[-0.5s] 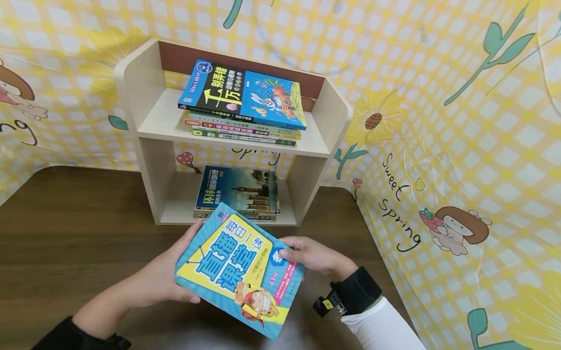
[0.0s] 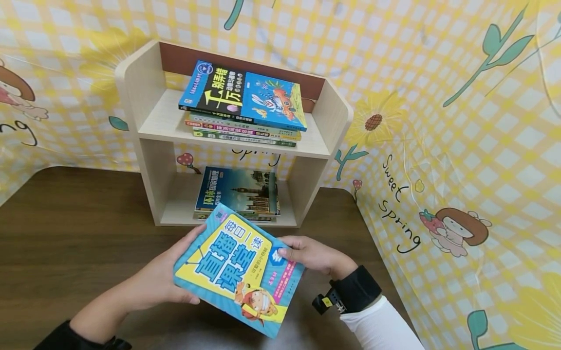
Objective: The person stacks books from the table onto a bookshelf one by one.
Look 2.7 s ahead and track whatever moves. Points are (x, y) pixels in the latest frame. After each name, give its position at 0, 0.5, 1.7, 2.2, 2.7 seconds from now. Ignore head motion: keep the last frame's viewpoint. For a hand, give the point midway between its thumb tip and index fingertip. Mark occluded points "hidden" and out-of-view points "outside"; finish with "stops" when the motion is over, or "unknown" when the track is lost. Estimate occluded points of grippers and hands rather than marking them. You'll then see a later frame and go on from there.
light blue and yellow book: (238, 268) (237, 256) (237, 221) (233, 214) hidden
left hand: (197, 254) (193, 248) (185, 231) (181, 224) unknown
right hand: (264, 247) (271, 223) (292, 211) (277, 226) unknown

